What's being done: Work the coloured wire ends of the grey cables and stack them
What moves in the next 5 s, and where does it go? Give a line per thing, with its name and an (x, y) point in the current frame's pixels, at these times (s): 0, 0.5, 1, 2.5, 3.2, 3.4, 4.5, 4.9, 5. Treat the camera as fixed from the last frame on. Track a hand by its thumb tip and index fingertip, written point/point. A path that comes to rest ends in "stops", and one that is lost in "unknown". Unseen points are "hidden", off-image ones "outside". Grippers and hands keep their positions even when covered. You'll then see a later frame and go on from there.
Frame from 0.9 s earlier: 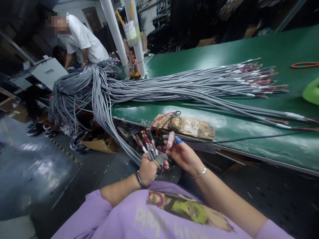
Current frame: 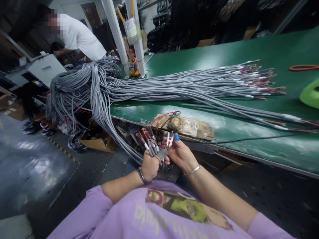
bunch of grey cables with coloured wire ends: (153, 150) (149, 154) (154, 155) (155, 149) (150, 150) (152, 149) (155, 157) (156, 165) (153, 165)
left hand: (169, 147)/(165, 158) (165, 151)/(164, 160) (171, 161)/(166, 164) (173, 149)/(167, 158) (167, 147)/(165, 156) (170, 146)/(166, 156) (171, 165)/(168, 158) (172, 175)/(170, 168) (167, 171)/(166, 171)
right hand: (172, 132)/(166, 138) (178, 143)/(167, 145) (164, 157)/(166, 159) (174, 132)/(160, 138) (172, 133)/(165, 138) (173, 132)/(162, 139) (165, 160)/(165, 157) (165, 164)/(168, 165) (166, 165)/(169, 166)

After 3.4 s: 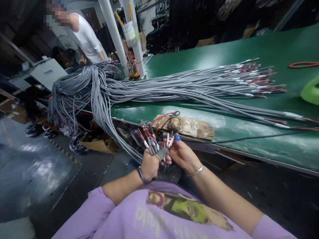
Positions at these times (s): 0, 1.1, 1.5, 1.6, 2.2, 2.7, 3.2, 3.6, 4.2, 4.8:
bunch of grey cables with coloured wire ends: (153, 149) (155, 158) (157, 166) (154, 166) (141, 161) (153, 162) (152, 156) (151, 153) (153, 155) (150, 156)
left hand: (170, 146)/(167, 157) (172, 165)/(168, 159) (173, 175)/(171, 169) (168, 171)/(167, 171) (157, 164)/(158, 160) (170, 168)/(161, 166) (167, 158)/(161, 162) (168, 155)/(162, 160) (168, 157)/(164, 165) (166, 158)/(161, 166)
right hand: (173, 132)/(162, 139) (165, 161)/(165, 158) (165, 164)/(168, 166) (167, 165)/(170, 167) (167, 169)/(171, 169) (166, 166)/(167, 165) (163, 159)/(168, 160) (164, 156)/(166, 155) (165, 155)/(169, 159) (167, 158)/(168, 159)

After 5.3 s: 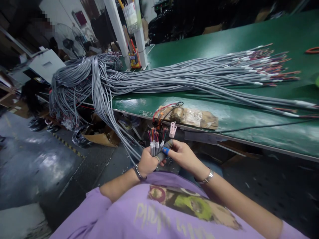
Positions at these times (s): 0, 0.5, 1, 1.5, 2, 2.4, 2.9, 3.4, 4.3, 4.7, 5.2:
bunch of grey cables with coloured wire ends: (155, 149) (152, 147) (150, 147) (149, 145) (151, 146) (148, 145) (153, 142) (157, 136) (158, 140) (156, 137) (160, 136)
left hand: (171, 154)/(164, 155) (168, 149)/(163, 156) (165, 147)/(162, 155) (164, 143)/(162, 151) (165, 146)/(163, 153) (164, 143)/(161, 151) (171, 149)/(164, 152) (173, 143)/(167, 146) (173, 149)/(167, 151) (171, 145)/(166, 147) (174, 144)/(169, 146)
right hand: (160, 149)/(166, 151) (164, 146)/(166, 149) (164, 147)/(166, 150) (164, 148)/(168, 151) (165, 146)/(168, 150) (167, 148)/(170, 151) (176, 132)/(169, 139) (174, 123)/(165, 134) (177, 123)/(167, 130) (175, 124)/(168, 130) (174, 124)/(165, 131)

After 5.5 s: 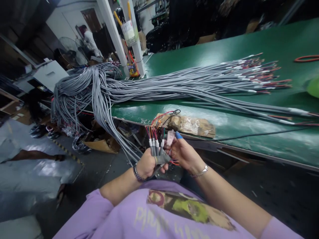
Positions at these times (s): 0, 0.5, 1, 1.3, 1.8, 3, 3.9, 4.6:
bunch of grey cables with coloured wire ends: (156, 149) (154, 146) (154, 151) (152, 151) (155, 149) (154, 148) (154, 156) (153, 154)
left hand: (172, 157)/(166, 158) (171, 150)/(167, 154) (172, 153)/(167, 157) (167, 151)/(165, 158) (170, 147)/(167, 154) (169, 147)/(167, 155) (170, 155)/(165, 161) (168, 155)/(165, 162)
right hand: (173, 132)/(166, 138) (173, 132)/(165, 139) (176, 131)/(166, 137) (173, 132)/(166, 137) (172, 130)/(160, 136) (174, 133)/(166, 137) (171, 150)/(168, 153) (168, 155)/(168, 155)

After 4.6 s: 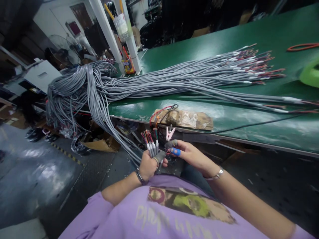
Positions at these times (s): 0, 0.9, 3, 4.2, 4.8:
bunch of grey cables with coloured wire ends: (153, 150) (152, 152) (155, 142) (153, 144) (157, 155)
left hand: (167, 151)/(164, 157) (167, 152)/(165, 158) (173, 145)/(167, 150) (169, 142)/(166, 150) (174, 159)/(167, 162)
right hand: (168, 150)/(167, 150) (165, 143)/(169, 149) (175, 126)/(164, 135) (173, 128)/(164, 135) (163, 155)/(168, 157)

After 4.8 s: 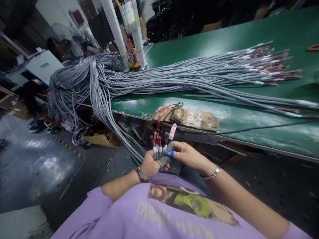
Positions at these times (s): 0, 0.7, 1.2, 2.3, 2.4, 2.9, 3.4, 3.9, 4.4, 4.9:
bunch of grey cables with coloured wire ends: (158, 153) (156, 152) (155, 150) (154, 140) (155, 140) (155, 142) (158, 149) (155, 146) (153, 148) (148, 145)
left hand: (176, 158)/(168, 160) (173, 158)/(166, 162) (172, 154)/(165, 158) (172, 140)/(167, 147) (172, 140)/(167, 147) (171, 142)/(167, 147) (177, 156)/(170, 158) (173, 149)/(165, 151) (169, 152)/(164, 155) (162, 143)/(159, 148)
right hand: (165, 153)/(169, 155) (166, 156)/(170, 156) (166, 150)/(170, 153) (180, 123)/(170, 135) (178, 122)/(167, 133) (181, 125)/(167, 132) (168, 149)/(171, 153) (171, 151)/(171, 151) (163, 149)/(168, 152) (166, 148)/(171, 152)

